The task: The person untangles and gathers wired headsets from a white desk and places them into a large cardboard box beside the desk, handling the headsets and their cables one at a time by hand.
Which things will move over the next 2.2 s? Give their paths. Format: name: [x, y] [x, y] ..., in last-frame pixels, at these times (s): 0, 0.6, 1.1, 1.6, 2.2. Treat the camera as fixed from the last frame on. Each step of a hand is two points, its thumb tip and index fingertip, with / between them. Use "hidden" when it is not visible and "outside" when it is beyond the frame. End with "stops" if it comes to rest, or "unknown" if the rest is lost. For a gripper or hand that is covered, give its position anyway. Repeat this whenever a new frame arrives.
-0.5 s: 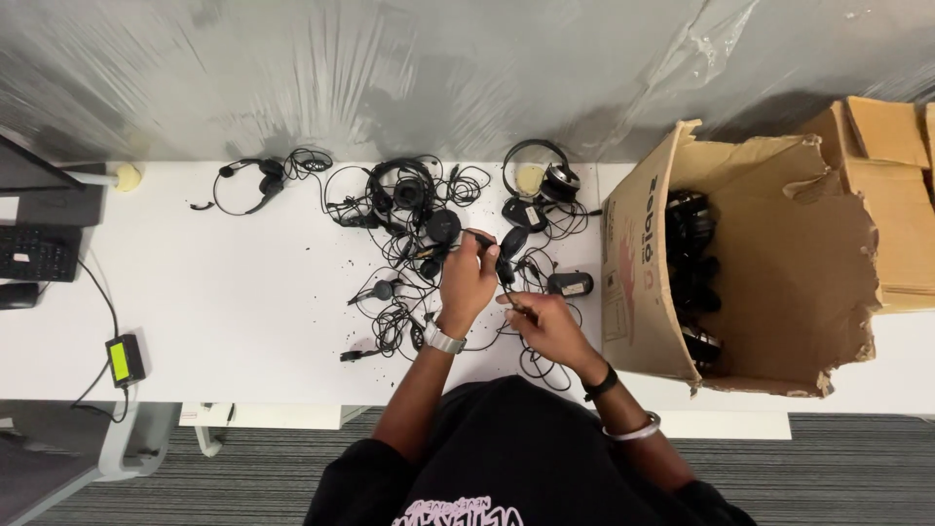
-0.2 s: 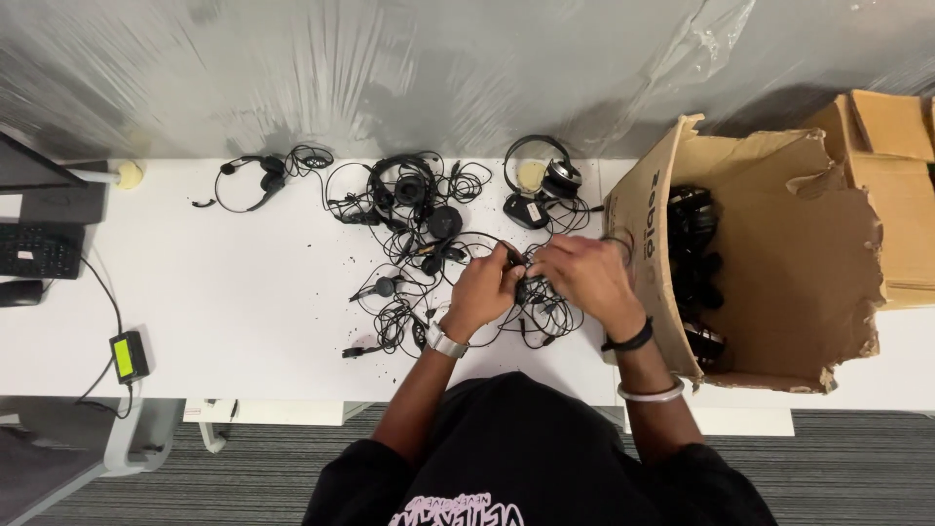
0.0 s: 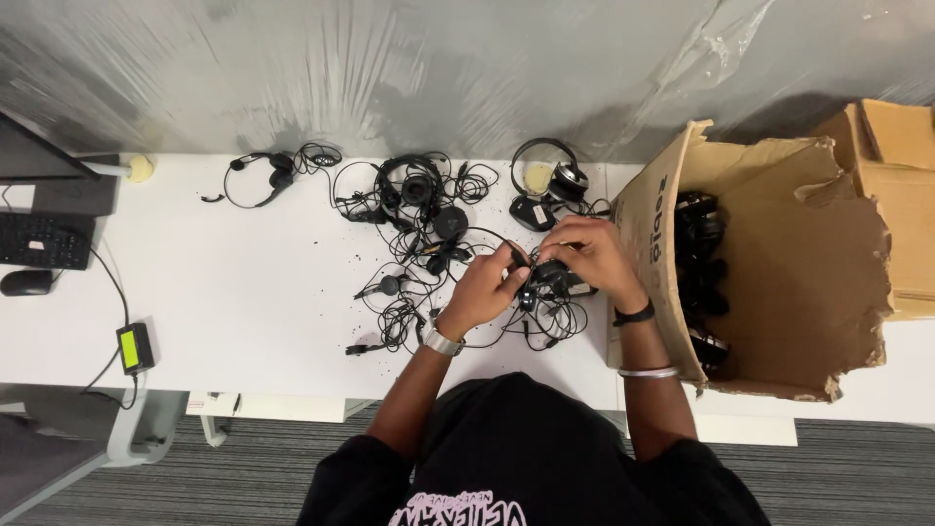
black wired headset: [535, 275] [509, 244] [536, 278] [530, 270] [515, 256]
left hand: [526, 270]/[522, 260] [496, 232]/[489, 230] [525, 270]/[514, 265] [516, 257]/[514, 256] [501, 245]/[488, 249]
right hand: [541, 251]/[545, 247] [513, 293]/[516, 296] [540, 260]/[542, 253] [529, 271]/[523, 275] [520, 306]/[527, 301]

